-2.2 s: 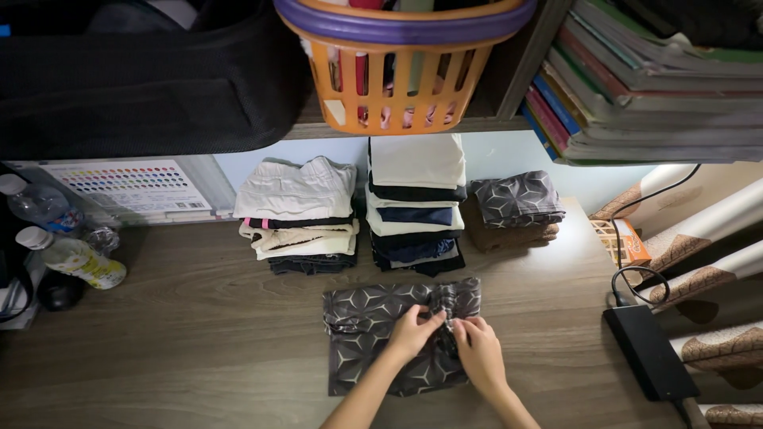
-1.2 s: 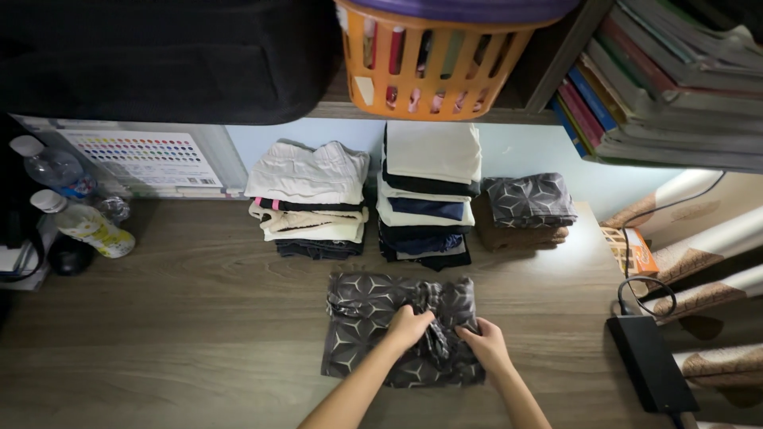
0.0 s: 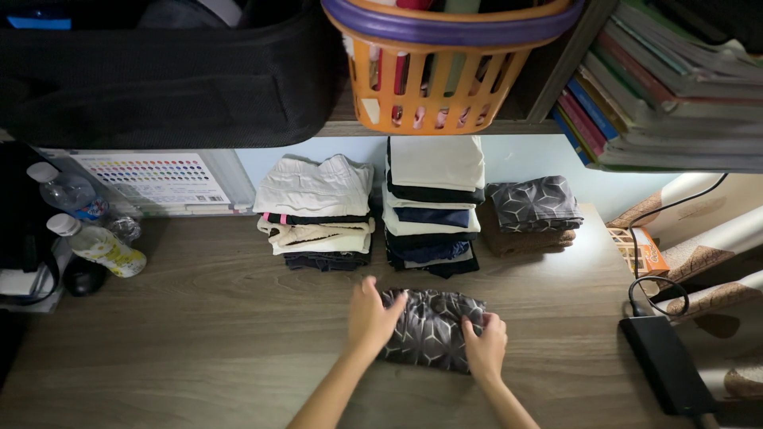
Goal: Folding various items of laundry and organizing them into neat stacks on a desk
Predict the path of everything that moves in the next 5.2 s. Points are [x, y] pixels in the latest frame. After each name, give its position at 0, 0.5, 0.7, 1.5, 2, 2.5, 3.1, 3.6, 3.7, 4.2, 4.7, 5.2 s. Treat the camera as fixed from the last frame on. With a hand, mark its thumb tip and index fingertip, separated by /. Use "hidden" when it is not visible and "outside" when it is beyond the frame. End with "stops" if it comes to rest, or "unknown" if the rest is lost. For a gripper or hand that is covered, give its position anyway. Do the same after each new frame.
dark gray geometric-patterned shorts: [432, 330] [433, 347] [453, 330] [553, 194] [550, 203] [544, 196] stops
left hand: [405, 295]/[374, 280] [416, 321]/[405, 328] [427, 299]/[429, 302] [539, 178]/[506, 170] [548, 197]/[537, 173] [559, 210]/[558, 187] [634, 287]/[639, 281] outside outside outside outside outside
right hand: [467, 320]/[480, 319] [456, 336]/[456, 343] [482, 314]/[470, 317] [590, 195]/[593, 188] [550, 199]/[562, 177] [582, 207]/[593, 193] [639, 329]/[640, 340] outside outside outside outside outside

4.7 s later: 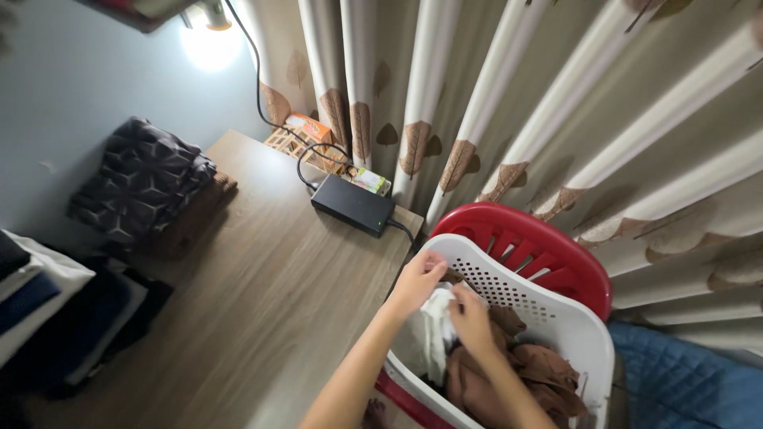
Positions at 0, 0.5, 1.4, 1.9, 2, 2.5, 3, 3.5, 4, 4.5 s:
white shorts with black logo: [436, 324] [473, 293] outside outside outside outside outside outside outside outside
left hand: [444, 264]/[445, 265] [454, 279]/[446, 242] outside outside outside outside outside unknown
right hand: [454, 301]/[449, 294] [509, 206]/[500, 209] [54, 355]/[22, 293] [69, 245]/[16, 245] [58, 255]/outside outside outside/[60, 362] [138, 303]/[169, 307] [147, 262]/[151, 253] [7, 213]/outside

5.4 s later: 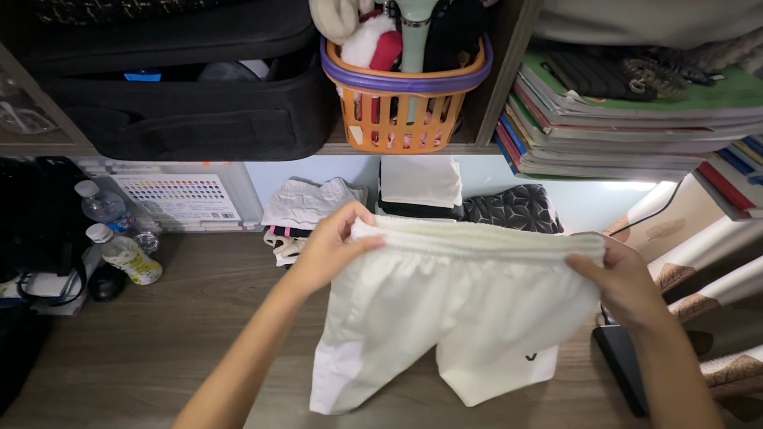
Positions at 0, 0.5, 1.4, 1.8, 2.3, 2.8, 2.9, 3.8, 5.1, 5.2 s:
white shorts with black logo: [451, 304] [456, 303] [450, 284] [456, 289] [453, 276] [399, 295] [408, 319] [443, 346] [422, 339] [421, 340]
left hand: [383, 240]/[368, 233] [378, 238]/[362, 231] [450, 212]/[467, 193] [457, 231]/[446, 207] [450, 254]/[446, 226] [400, 244]/[389, 221] [393, 256]/[378, 240] [373, 301]/[341, 286] [392, 316]/[393, 316] [396, 317]/[399, 313]
right hand: [569, 258]/[566, 250] [567, 266]/[573, 267] [478, 220]/[499, 197] [508, 238]/[500, 207] [459, 234]/[464, 228] [487, 252]/[478, 259] [491, 285]/[487, 296] [529, 330]/[534, 325] [466, 319]/[476, 307] [448, 351]/[467, 308]

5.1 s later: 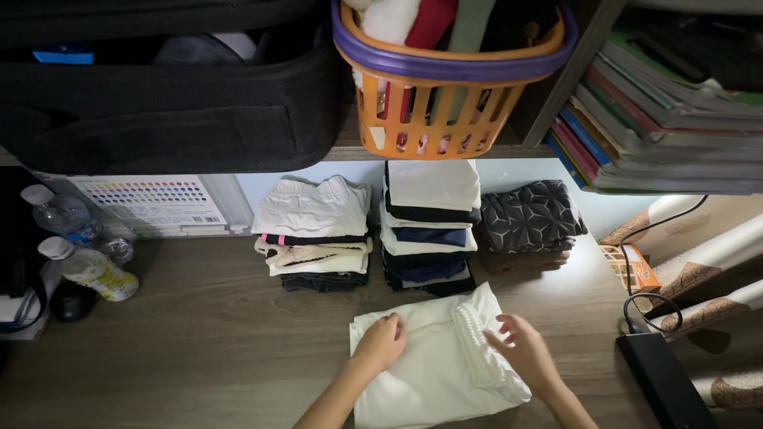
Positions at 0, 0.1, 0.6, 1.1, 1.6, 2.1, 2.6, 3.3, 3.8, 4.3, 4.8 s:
white shorts with black logo: [435, 357] [433, 358] [430, 361] [439, 361] [465, 352] [456, 353] [447, 334] stops
left hand: [401, 332]/[401, 331] [406, 333]/[408, 328] [410, 327]/[415, 323] [413, 315]/[414, 313] [433, 313]/[437, 327] [437, 321]/[447, 298] [417, 313]/[391, 300] [404, 304]/[395, 300] [403, 305]/[394, 302] [402, 305]/[386, 295] [441, 327]/[438, 305]
right hand: [485, 336]/[494, 321] [465, 371]/[483, 321] [463, 357]/[459, 337] [476, 350]/[478, 338] [457, 348]/[451, 347] [458, 325]/[469, 284] [476, 323]/[493, 359] [485, 305]/[500, 301] [488, 301]/[500, 317] [497, 309]/[499, 299] [439, 328]/[439, 307]

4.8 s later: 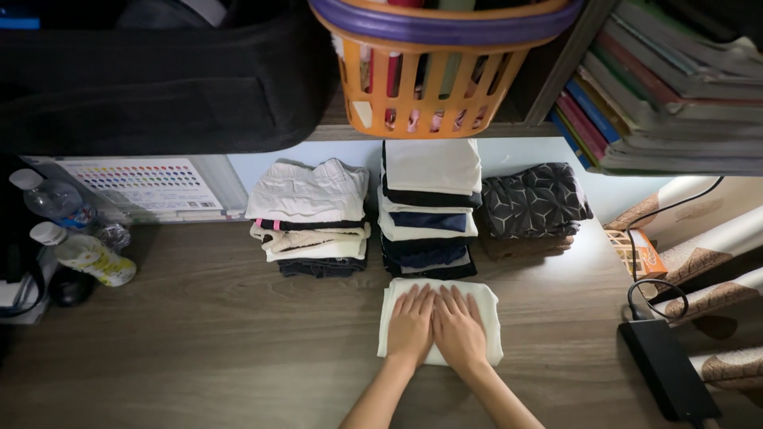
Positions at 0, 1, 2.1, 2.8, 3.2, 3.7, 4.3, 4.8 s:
white shorts with black logo: [439, 322] [442, 322] [537, 189] [529, 198] [549, 201] [542, 199] stops
left hand: [436, 313]/[433, 290] [407, 300]/[385, 294] [507, 165]/[483, 159] [535, 196]/[519, 184] [555, 187]/[545, 162] [568, 222]/[574, 221] [731, 420]/outside outside
right hand: [434, 314]/[435, 293] [483, 316]/[487, 341] [590, 166]/[593, 173] [538, 185]/[538, 178] [577, 188]/[576, 179] [607, 250]/[596, 244] outside outside

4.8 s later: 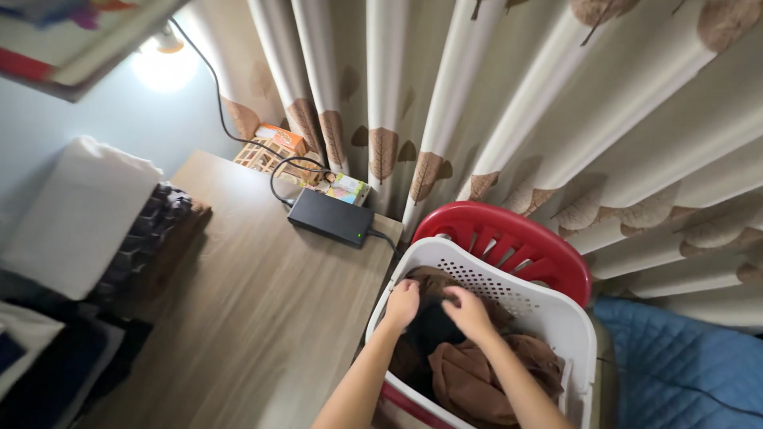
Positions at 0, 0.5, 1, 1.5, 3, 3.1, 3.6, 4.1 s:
black garment: [429, 331] [433, 328] [462, 339] [471, 324] outside outside outside outside
left hand: [414, 281]/[418, 282] [410, 294]/[413, 288] [475, 339]/[463, 307] [492, 275]/[481, 276] outside outside outside outside
right hand: [444, 301]/[444, 288] [445, 314]/[447, 306] [500, 301]/[492, 300] [512, 274]/[496, 258] outside/[34, 355] outside outside outside

